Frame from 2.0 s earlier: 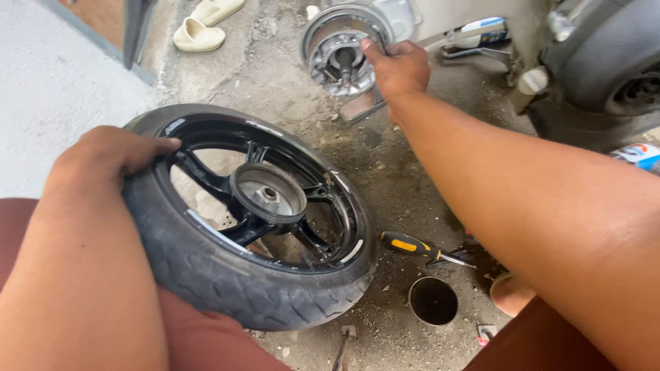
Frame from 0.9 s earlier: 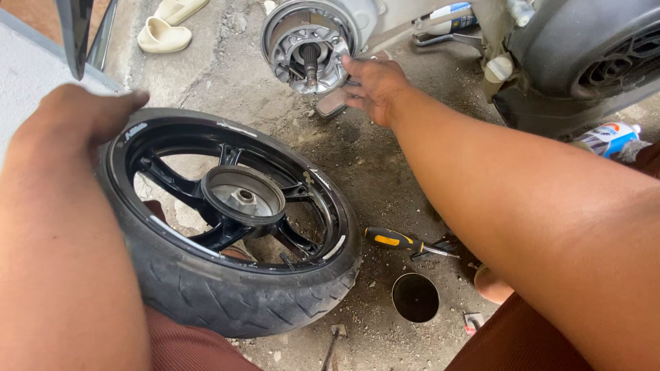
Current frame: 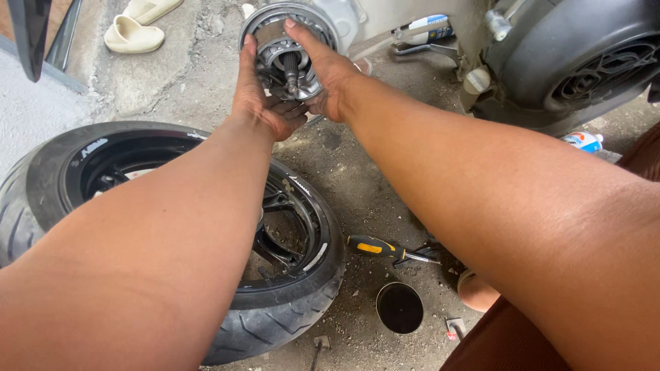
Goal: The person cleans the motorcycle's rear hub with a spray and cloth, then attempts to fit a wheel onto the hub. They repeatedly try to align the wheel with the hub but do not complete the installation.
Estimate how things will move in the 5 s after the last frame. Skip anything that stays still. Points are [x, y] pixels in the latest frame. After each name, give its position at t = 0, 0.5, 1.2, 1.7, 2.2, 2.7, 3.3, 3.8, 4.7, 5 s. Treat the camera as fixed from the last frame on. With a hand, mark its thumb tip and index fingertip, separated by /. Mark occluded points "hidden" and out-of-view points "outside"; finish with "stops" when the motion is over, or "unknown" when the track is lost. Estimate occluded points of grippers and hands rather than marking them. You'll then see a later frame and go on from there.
left hand: [248, 32]/[286, 81] [256, 27]/[268, 68] [265, 49]/[265, 69] [261, 74]/[251, 73] [257, 75]/[252, 74] [263, 76]/[252, 63] [265, 73]/[251, 65] [266, 70]/[255, 67] [260, 94]/[279, 91] [254, 75]/[292, 76]
right hand: [289, 19]/[299, 56] [299, 24]/[321, 57] [309, 79]/[300, 83] [309, 88]/[305, 94] [309, 94]/[305, 101] [307, 95]/[305, 97] [304, 95]/[302, 97] [304, 90]/[305, 91] [299, 104]/[313, 124] [286, 1]/[299, 7]

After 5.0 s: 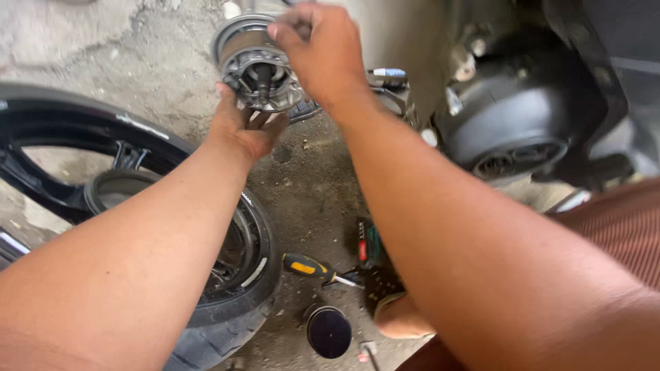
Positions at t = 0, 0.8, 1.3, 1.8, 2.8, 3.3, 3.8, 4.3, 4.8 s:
drum brake shoe assembly: [262, 74] [270, 68] [275, 77] [290, 64] [260, 83] [262, 88] [249, 79] [258, 67] [252, 72]
left hand: [217, 86]/[259, 94] [251, 86]/[275, 85] [246, 92]/[264, 68] [244, 74]/[259, 74] [221, 81]/[263, 82] [226, 84]/[271, 98] [228, 83]/[263, 90] [205, 42]/[251, 57] [206, 44]/[254, 55]
right hand: [273, 30]/[284, 38] [250, 74]/[226, 48] [265, 83]/[241, 62] [293, 66]/[271, 49] [238, 84]/[222, 55] [227, 89]/[219, 64] [223, 81]/[191, 49] [274, 48]/[300, 90] [238, 41]/[254, 58]

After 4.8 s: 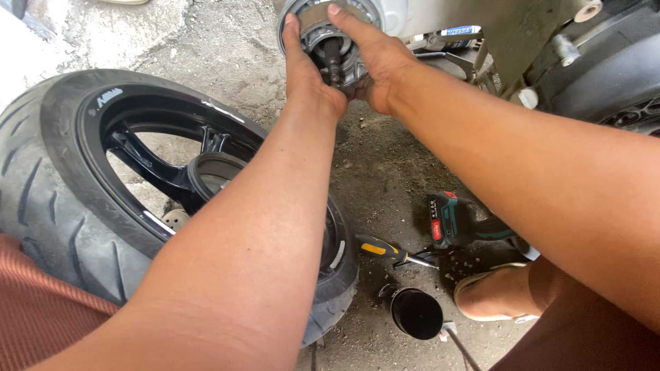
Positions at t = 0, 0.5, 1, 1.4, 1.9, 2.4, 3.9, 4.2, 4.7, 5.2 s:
drum brake shoe assembly: [332, 47] [343, 47] [352, 48] [354, 48] [357, 54] [352, 46] [351, 48] [359, 51] [356, 59] [358, 71]
left hand: [289, 16]/[327, 31] [299, 19]/[329, 43] [304, 11]/[340, 41] [307, 12]/[345, 45] [300, 11]/[340, 41] [295, 14]/[327, 40] [302, 8]/[335, 42] [295, 6]/[338, 44] [288, 32]/[317, 62] [277, 83]/[298, 86]
right hand: [336, 8]/[333, 32] [329, 15]/[333, 40] [328, 2]/[321, 36] outside/[327, 41] [345, 3]/[319, 41] [336, 4]/[335, 30] [339, 6]/[345, 34] outside/[323, 38] [333, 4]/[327, 34] [386, 38]/[358, 67]

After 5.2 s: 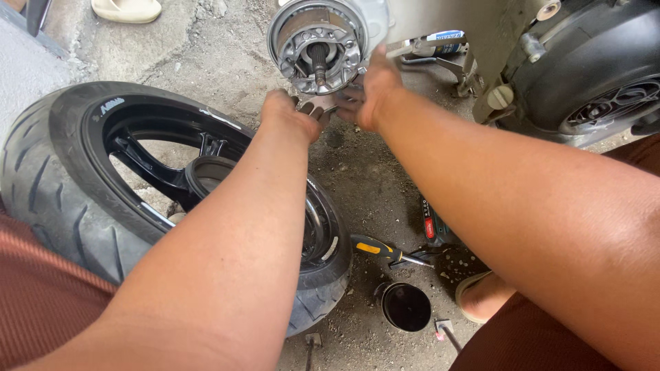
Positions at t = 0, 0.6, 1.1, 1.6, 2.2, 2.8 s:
black motorcycle wheel with tire: [180, 211] [219, 219] [207, 227] [294, 235] [287, 250] [276, 200]
left hand: [276, 88]/[297, 91] [146, 74]/[139, 77] [106, 68]/[100, 53] [140, 159]/[122, 185] [170, 173]/[153, 192] [46, 129]/[82, 159]
right hand: [374, 44]/[351, 72] [308, 217]/[318, 215] [212, 220]/[233, 249] [288, 177]/[325, 203] [321, 298]/[327, 257] [356, 187]/[346, 170]

